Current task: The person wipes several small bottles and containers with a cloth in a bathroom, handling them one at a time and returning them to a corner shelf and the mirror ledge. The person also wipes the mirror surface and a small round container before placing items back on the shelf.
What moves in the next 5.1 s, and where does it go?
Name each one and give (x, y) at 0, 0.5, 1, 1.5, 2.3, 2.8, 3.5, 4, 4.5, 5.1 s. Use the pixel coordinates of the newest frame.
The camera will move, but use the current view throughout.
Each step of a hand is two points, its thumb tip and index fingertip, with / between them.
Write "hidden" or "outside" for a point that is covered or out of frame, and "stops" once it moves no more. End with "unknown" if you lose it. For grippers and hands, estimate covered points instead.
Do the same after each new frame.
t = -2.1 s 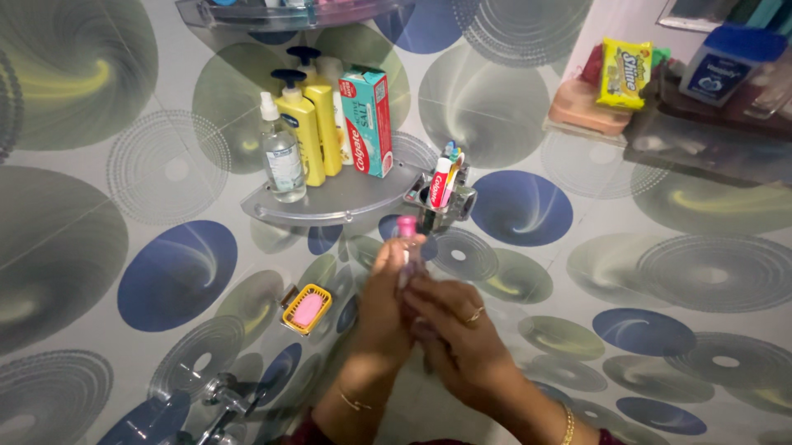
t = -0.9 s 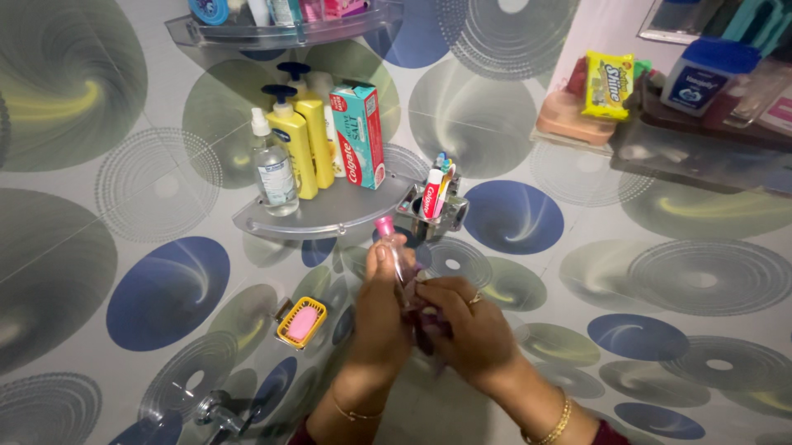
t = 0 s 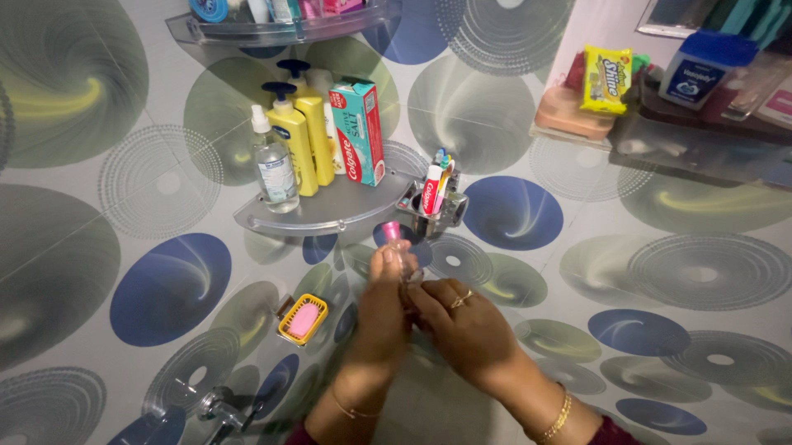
small clear bottle with pink cap: (398, 253) (403, 255) (391, 258) (321, 235) (307, 29) outside outside outside stops
purple and white cloth: (418, 314) (422, 318) (429, 328) (389, 342) (373, 144) (375, 73) (367, 61) (369, 61) (355, 49) (359, 48)
left hand: (383, 254)/(406, 246) (392, 256)/(412, 244) (380, 255)/(405, 234) (316, 226)/(330, 210) (317, 62)/(302, 26) outside outside outside outside outside
right hand: (423, 320)/(412, 286) (426, 326)/(415, 294) (420, 291)/(427, 271) (368, 295)/(378, 308) (334, 110)/(328, 100) (337, 18)/(337, 8) (335, 9)/(339, 3) (334, 11)/(339, 8) (330, 23)/(334, 12) (332, 29)/(332, 4)

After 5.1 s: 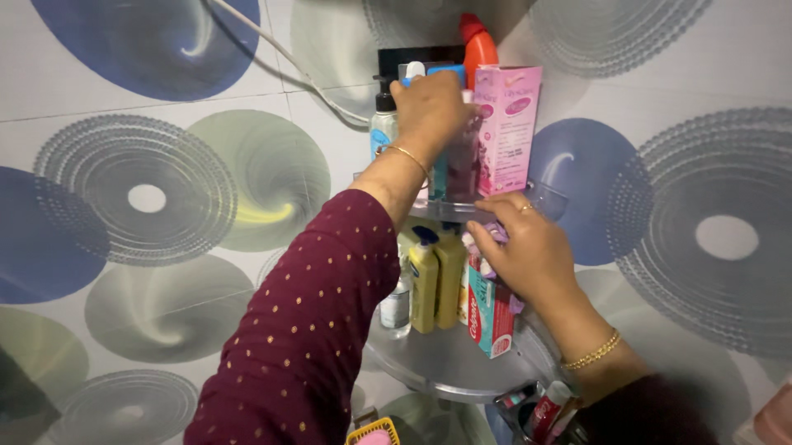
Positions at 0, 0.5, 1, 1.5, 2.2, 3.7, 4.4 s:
small clear bottle with pink cap: (422, 193) (422, 193) (422, 193) (422, 193) (422, 193) (422, 193) (419, 171)
purple and white cloth: (494, 247) (494, 249) (550, 261) (549, 258) (538, 254) (520, 276) (515, 278)
left hand: (482, 116)/(452, 106) (473, 110)/(447, 101) (486, 89)/(468, 78) (475, 114)/(449, 91) (462, 149)/(442, 121) (455, 127)/(427, 105) (434, 143)/(421, 132)
right hand: (472, 227)/(481, 205) (472, 227)/(481, 207) (517, 191)/(524, 164) (515, 194)/(524, 166) (500, 192)/(511, 167) (480, 221)/(494, 201) (481, 223)/(494, 200)

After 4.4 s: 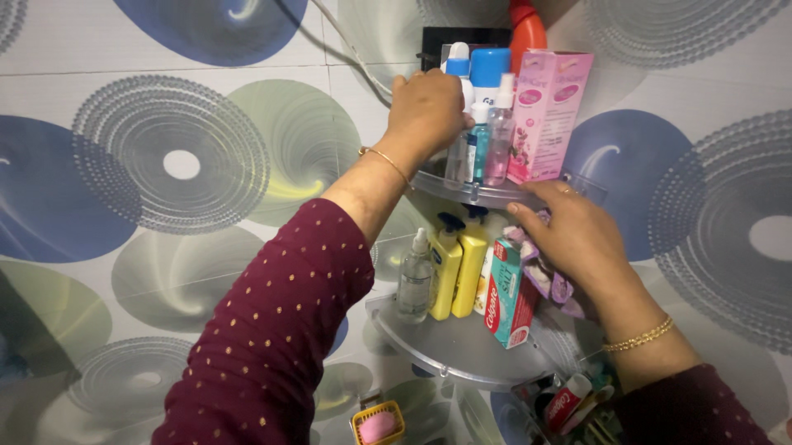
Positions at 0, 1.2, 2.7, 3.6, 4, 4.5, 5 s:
pump bottle with blue label: (418, 106) (418, 106) hidden (423, 125) (425, 126) (427, 148) (427, 148)
left hand: (468, 124)/(455, 112) (455, 73)/(428, 33) (506, 51)/(485, 35) (443, 61)/(436, 56) (448, 63)/(437, 52) (477, 87)/(466, 77) (481, 116)/(467, 103)

